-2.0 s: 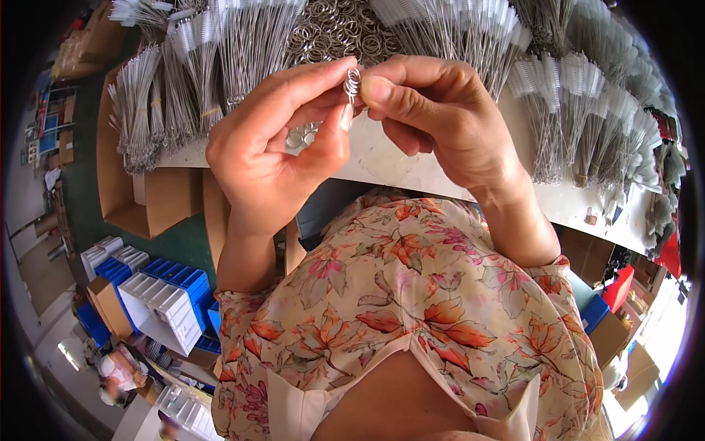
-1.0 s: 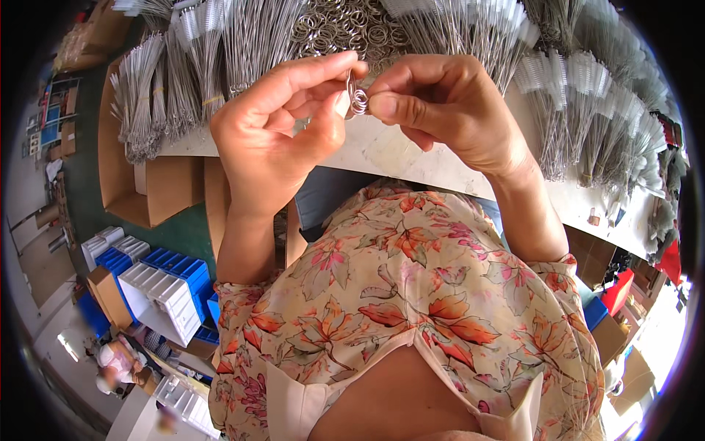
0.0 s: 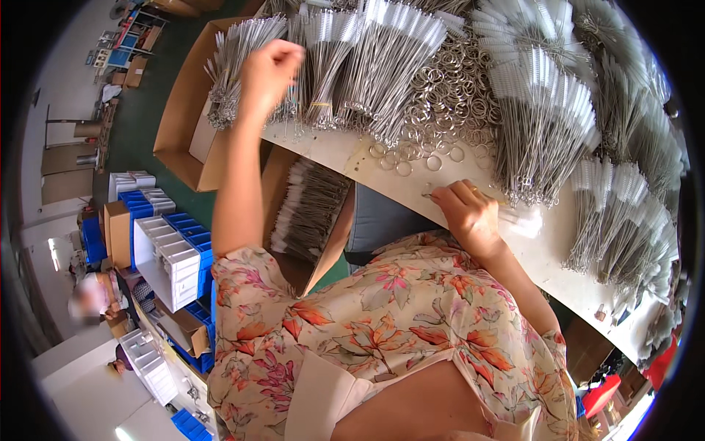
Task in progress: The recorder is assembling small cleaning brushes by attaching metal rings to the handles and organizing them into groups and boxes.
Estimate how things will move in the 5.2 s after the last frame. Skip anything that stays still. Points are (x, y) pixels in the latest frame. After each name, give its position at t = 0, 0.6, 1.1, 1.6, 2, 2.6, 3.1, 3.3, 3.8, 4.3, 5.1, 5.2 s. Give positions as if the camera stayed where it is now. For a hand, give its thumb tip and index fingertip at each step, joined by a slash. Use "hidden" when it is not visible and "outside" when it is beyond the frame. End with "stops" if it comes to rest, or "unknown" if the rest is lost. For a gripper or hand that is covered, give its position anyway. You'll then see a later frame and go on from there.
metal split ring: (427, 196) (416, 190) (416, 190) (416, 190) (416, 190) (416, 190) (416, 190) (416, 190) (416, 190) (425, 187) (448, 182) (451, 182)
bunch of white wire brushes: (504, 216) (490, 212) (490, 212) (490, 212) (490, 212) (490, 212) (490, 212) (490, 212) (490, 212) (485, 226) (459, 194) (459, 194)
bunch of white wire brushes: hidden hidden hidden hidden hidden (384, 36) (441, 135) (511, 195) (487, 171) (499, 234) (452, 201) (453, 202)
left hand: (307, 59)/(307, 56) (274, 55)/(274, 61) (385, 33)/(370, 34) (358, 28)/(347, 32) outside (376, 48)/(395, 52) (530, 120)/(537, 106) (525, 176)/(542, 166) (486, 209)/(509, 102) (472, 222)/(481, 199) (436, 170)/(451, 163) (437, 171)/(455, 165)
right hand: (442, 201)/(443, 199) (534, 102)/(540, 104) (591, 110)/(580, 117) (597, 212)/(599, 210) (675, 241)/(671, 232) unknown

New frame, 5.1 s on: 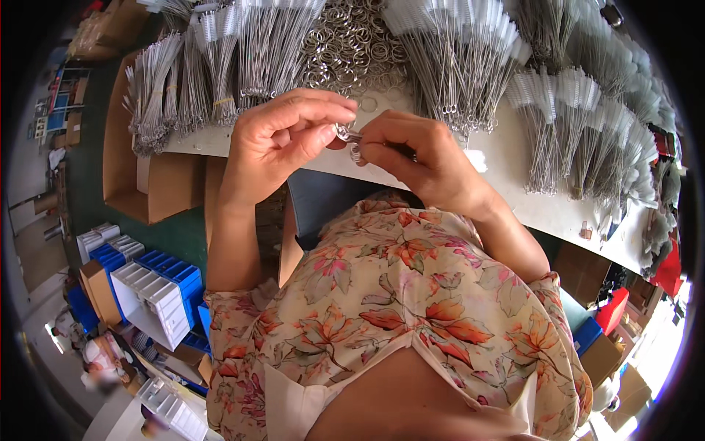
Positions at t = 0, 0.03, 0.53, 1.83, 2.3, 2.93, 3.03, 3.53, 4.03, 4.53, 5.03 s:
metal split ring: (343, 132) (344, 132) (379, 76) (369, 65) (324, 72) (191, 194) (224, 201) hidden hidden hidden hidden
bunch of white wire brushes: (380, 146) (380, 145) (400, 106) (367, 95) (332, 104) (196, 214) (206, 234) (258, 263) hidden hidden hidden
bunch of white wire brushes: (363, 153) (363, 154) (401, 72) (375, 89) (330, 106) (189, 224) (201, 239) (256, 264) hidden hidden hidden
left hand: (330, 125)/(344, 112) (331, 125)/(347, 113) (362, 89)/(369, 37) (354, 50)/(363, 51) (304, 61)/(321, 59) (185, 189)/(193, 186) (220, 201)/(223, 204) (288, 255)/(289, 249) (199, 198)/(198, 194) outside outside
right hand: (370, 156)/(367, 154) (373, 155)/(369, 154) (423, 70)/(396, 80) (394, 65)/(388, 68) (353, 98)/(351, 89) (299, 155)/(303, 150) (301, 165)/(303, 162) (307, 169)/(309, 169) (308, 172)/(312, 168) (508, 30)/(505, 25) outside

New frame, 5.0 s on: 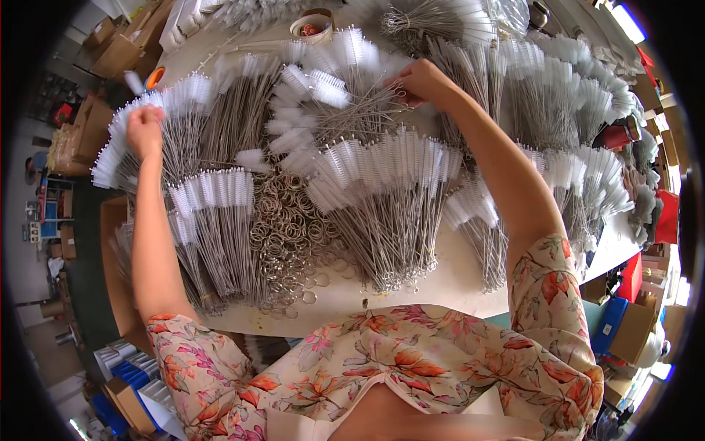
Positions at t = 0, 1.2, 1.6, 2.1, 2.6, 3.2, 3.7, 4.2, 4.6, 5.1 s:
bunch of white wire brushes: (138, 94) (142, 90) (187, 193) (323, 147) (343, 221) (348, 257) (343, 253) (288, 350) (305, 300) (366, 360)
left hand: (149, 106)/(150, 106) (151, 121)/(164, 105) (194, 223)/(214, 223) (373, 212)/(378, 184) (348, 252)/(356, 258) (348, 283)/(354, 279) (342, 278)/(349, 274) (310, 335)/(306, 318) (238, 355)/(184, 337) (337, 358)/(329, 347)
right hand: (393, 83)/(396, 92) (525, 55)/(518, 54) (557, 86)/(558, 84) (518, 105)/(484, 114) (376, 224)/(362, 221) (384, 262)/(372, 265) (350, 276)/(365, 279) (333, 280)/(306, 285) (321, 306)/(313, 312) (338, 356)/(339, 355)

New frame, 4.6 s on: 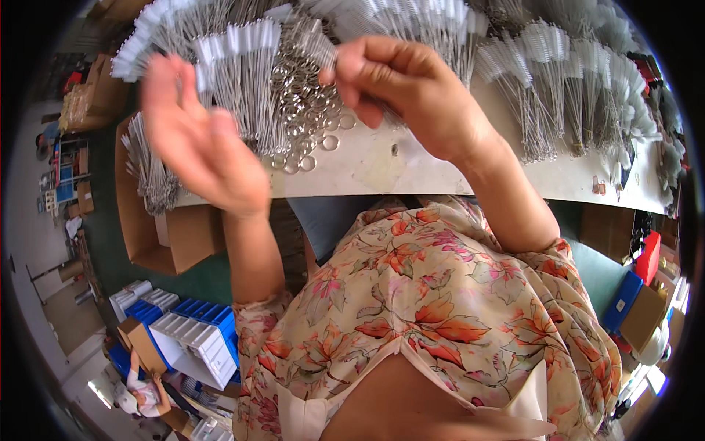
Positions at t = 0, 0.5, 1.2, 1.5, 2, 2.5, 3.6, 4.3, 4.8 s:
bunch of white wire brushes: (325, 57) (403, 164) (488, 158) (365, 83) (463, 103) (357, 85) (331, 127) (442, 147) (419, 153)
metal split ring: hidden hidden (308, 65) (348, 80) (335, 107) (329, 105) (314, 120) (353, 173) (350, 170)
left hand: (221, 106)/(161, 68) (361, 159)/(351, 138) (311, 62)/(301, 66) (338, 72)/(342, 80) (330, 120)/(335, 89) (326, 115)/(312, 77) (310, 124)/(317, 93) (184, 129)/(185, 135) (165, 145)/(162, 137)
right hand: (344, 62)/(332, 82) (363, 150)/(364, 167) (436, 148)/(437, 145) (374, 84)/(365, 85) (375, 143)/(354, 126) (368, 87)/(358, 91) (340, 126)/(336, 135) (379, 172)/(372, 165) (426, 30)/(435, 30)

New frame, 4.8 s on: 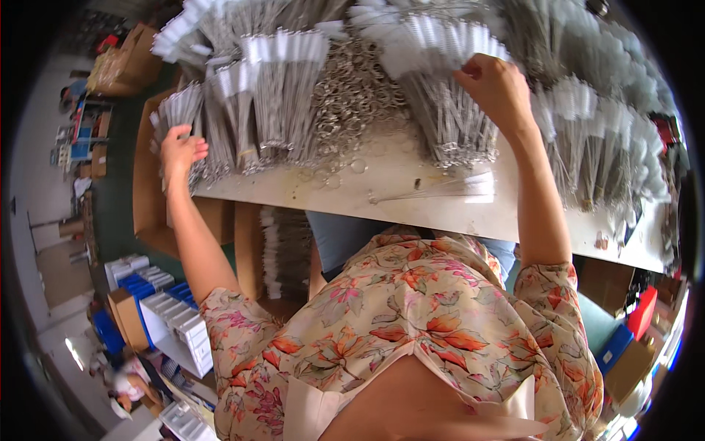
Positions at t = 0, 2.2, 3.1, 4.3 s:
metal split ring: (372, 197) (372, 197) (372, 197) (365, 175)
bunch of white wire brushes: hidden (298, 57) (420, 107) (465, 189)
left hand: (193, 136)/(191, 127) (321, 95)/(341, 88) (417, 170)/(376, 67) (362, 178)/(359, 171)

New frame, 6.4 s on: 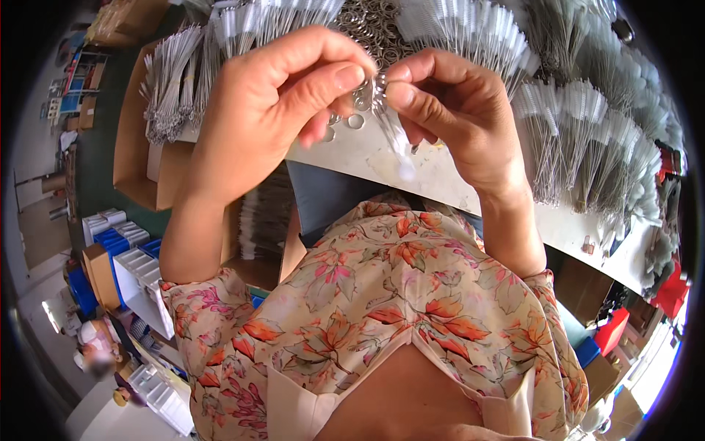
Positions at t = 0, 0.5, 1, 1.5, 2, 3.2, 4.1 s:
bunch of white wire brushes: (390, 123) (220, 150) (249, 209) (262, 249) (272, 251) (278, 247) hidden
metal split ring: (368, 88) (210, 107) hidden hidden hidden hidden hidden
bunch of white wire brushes: (390, 123) (236, 136) (253, 206) (264, 248) (274, 250) (280, 247) hidden
left hand: (347, 70)/(360, 71) (195, 91)/(217, 78) (289, 188)/(290, 183) (290, 229)/(291, 225) (289, 261)/(286, 258) (287, 243)/(285, 259) (148, 20)/(149, 10)
right hand: (391, 92)/(384, 91) (278, 124)/(281, 109) (349, 160)/(352, 158) (351, 158)/(354, 157) (365, 151)/(369, 152) (368, 146)/(378, 150) (426, 131)/(425, 127)

